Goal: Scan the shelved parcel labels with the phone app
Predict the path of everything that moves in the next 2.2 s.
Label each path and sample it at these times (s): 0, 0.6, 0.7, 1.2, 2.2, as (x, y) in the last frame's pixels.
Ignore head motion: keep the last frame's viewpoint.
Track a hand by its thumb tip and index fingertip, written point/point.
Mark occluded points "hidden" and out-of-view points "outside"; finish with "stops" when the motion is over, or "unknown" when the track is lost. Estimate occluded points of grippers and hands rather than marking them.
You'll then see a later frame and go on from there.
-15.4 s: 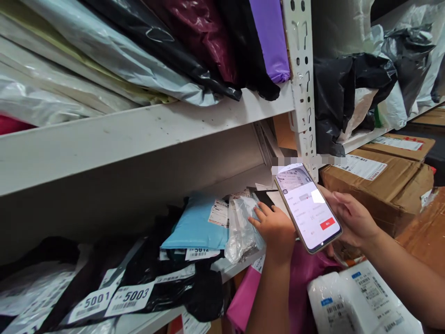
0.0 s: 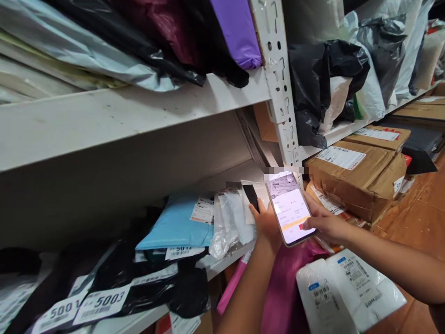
smartphone: (290, 207) (311, 186) (312, 184) (308, 183) (357, 300)
flat black mailer with white label: (257, 195) (268, 198) (268, 197) (268, 197) (261, 197)
left hand: (290, 213)/(285, 199) (281, 228)/(280, 204) (286, 229)/(283, 204) (276, 199)/(264, 194) unknown
right hand: (301, 231)/(287, 192) (328, 200)/(305, 173) (330, 195)/(306, 172) (325, 195)/(300, 172) (353, 314)/(351, 279)

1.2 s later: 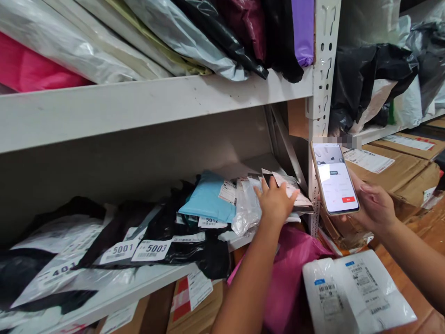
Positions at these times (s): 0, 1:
smartphone: (334, 177) (367, 297)
right hand: (352, 189)/(327, 167) (363, 308)/(362, 278)

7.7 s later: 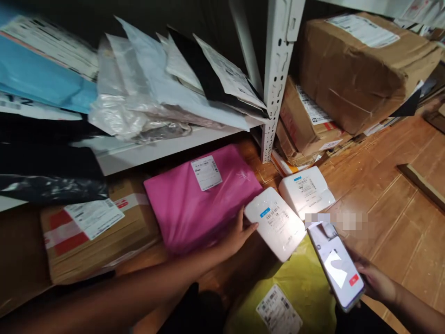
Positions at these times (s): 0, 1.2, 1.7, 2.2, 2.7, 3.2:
left hand: (255, 223)/(246, 206) (283, 221)/(283, 213) (280, 225)/(283, 216) (281, 224)/(285, 216) (280, 225)/(285, 217) (277, 226)/(282, 218)

